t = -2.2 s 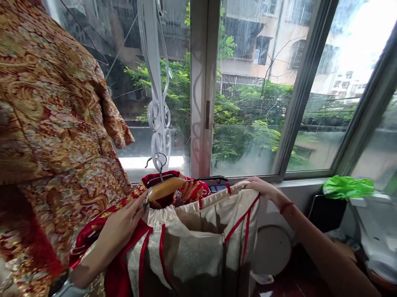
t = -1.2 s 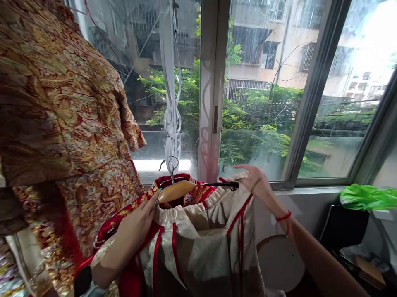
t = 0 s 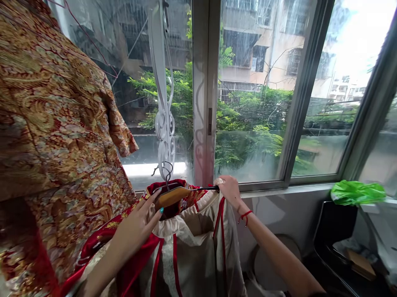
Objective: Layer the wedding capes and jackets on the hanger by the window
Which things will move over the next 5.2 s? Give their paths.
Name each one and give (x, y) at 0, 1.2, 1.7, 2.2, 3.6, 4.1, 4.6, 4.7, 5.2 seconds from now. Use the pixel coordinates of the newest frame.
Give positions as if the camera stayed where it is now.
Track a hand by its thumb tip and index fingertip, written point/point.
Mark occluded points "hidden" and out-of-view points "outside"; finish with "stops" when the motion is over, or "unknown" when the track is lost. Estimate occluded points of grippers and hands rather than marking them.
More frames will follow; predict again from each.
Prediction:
cream and gold cape with red trim and drawstring: (189, 252) (204, 237) (205, 245) (195, 237) (190, 260) (174, 268) (179, 262) (179, 262) (178, 267)
left hand: (158, 210)/(158, 194) (206, 191)/(214, 184) (203, 190)/(208, 185) (206, 189)/(212, 187) (206, 196)/(210, 195) (190, 277)/(190, 265) (204, 269)/(204, 262) (209, 279)/(210, 269) (199, 278)/(204, 267)
right hand: (220, 183)/(215, 186) (235, 175)/(230, 175) (226, 173)/(219, 171) (201, 205)/(195, 189) (226, 205)/(224, 186) (214, 210)/(210, 193) (205, 266)/(210, 269) (209, 273)/(211, 272) (202, 273)/(200, 261)

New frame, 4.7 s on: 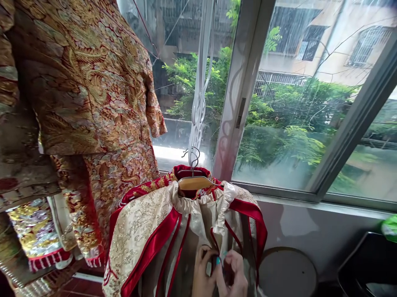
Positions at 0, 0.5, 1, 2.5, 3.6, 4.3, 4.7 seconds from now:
cream and gold cape with red trim and drawstring: (192, 239) (190, 243) (190, 244) (188, 251) (187, 255) (191, 248) (192, 248)
left hand: (218, 263)/(219, 254) (208, 259)/(213, 251) (208, 272)/(208, 263) (196, 290)/(198, 292) (200, 267)/(207, 268) (175, 189)/(167, 184) (160, 187)/(165, 183)
right hand: (220, 259)/(222, 259) (211, 256)/(211, 244) (219, 263)/(220, 262) (221, 253)/(215, 252) (213, 218)/(211, 224) (223, 196)/(221, 188) (223, 192)/(221, 184)

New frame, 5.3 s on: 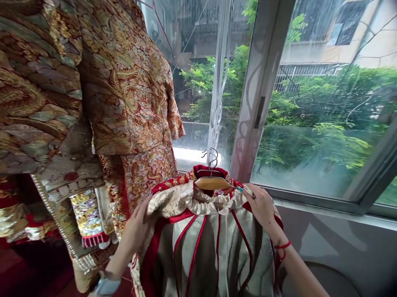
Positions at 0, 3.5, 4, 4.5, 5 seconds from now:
cream and gold cape with red trim and drawstring: (208, 246) (214, 274) (204, 287) (199, 280) (206, 276)
left hand: (153, 210)/(151, 194) outside unknown
right hand: (242, 189)/(240, 189) (221, 268)/(215, 281) (199, 209)/(207, 216) (205, 226)/(213, 241) (222, 239)/(216, 233)

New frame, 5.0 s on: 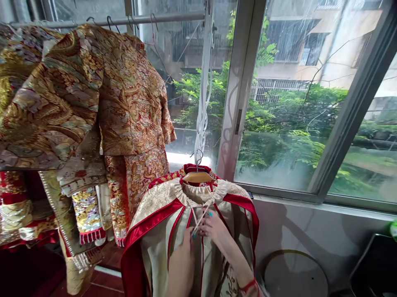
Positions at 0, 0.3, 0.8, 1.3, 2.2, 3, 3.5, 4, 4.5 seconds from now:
cream and gold cape with red trim and drawstring: (194, 243) (200, 241) (197, 236) (197, 234) (197, 233) (196, 231) (196, 226) stops
left hand: (192, 245)/(193, 230) (199, 235)/(202, 230) (197, 228)/(197, 239) (185, 227)/(189, 222) (199, 206)/(201, 194) unknown
right hand: (205, 215)/(201, 213) (204, 226)/(196, 225) (202, 226)/(202, 231) (207, 217)/(202, 222) (211, 214)/(204, 215) (230, 208)/(227, 208) (207, 201)/(207, 207) (211, 199)/(212, 202) (217, 208)/(215, 210)

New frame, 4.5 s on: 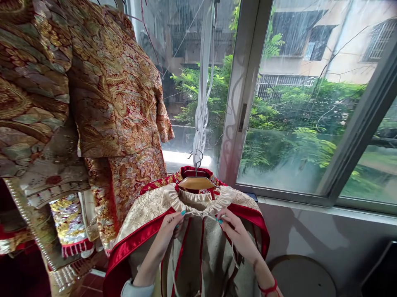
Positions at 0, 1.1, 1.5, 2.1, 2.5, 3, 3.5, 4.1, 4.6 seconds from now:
left hand: (185, 215)/(177, 228) (195, 212)/(200, 213) (178, 216)/(182, 219) (192, 227)/(193, 232) (184, 220)/(177, 231) (187, 221)/(180, 230) (184, 220)/(177, 230) (188, 219)/(180, 225) (190, 218)/(186, 224)
right hand: (220, 222)/(217, 225) (199, 210)/(196, 214) (225, 210)/(218, 213) (225, 207)/(219, 211) (223, 209)/(224, 215) (229, 218)/(234, 225) (237, 210)/(237, 221) (210, 218)/(209, 216) (220, 228)/(222, 241)

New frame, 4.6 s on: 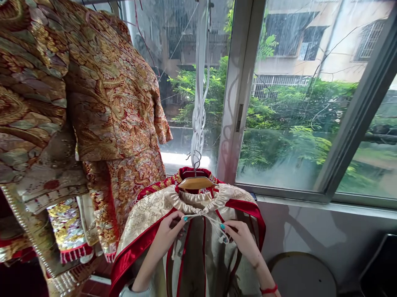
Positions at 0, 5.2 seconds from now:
left hand: (190, 219)/(186, 225) (23, 257)/(34, 253)
right hand: (220, 227)/(222, 240) (212, 206)/(210, 187)

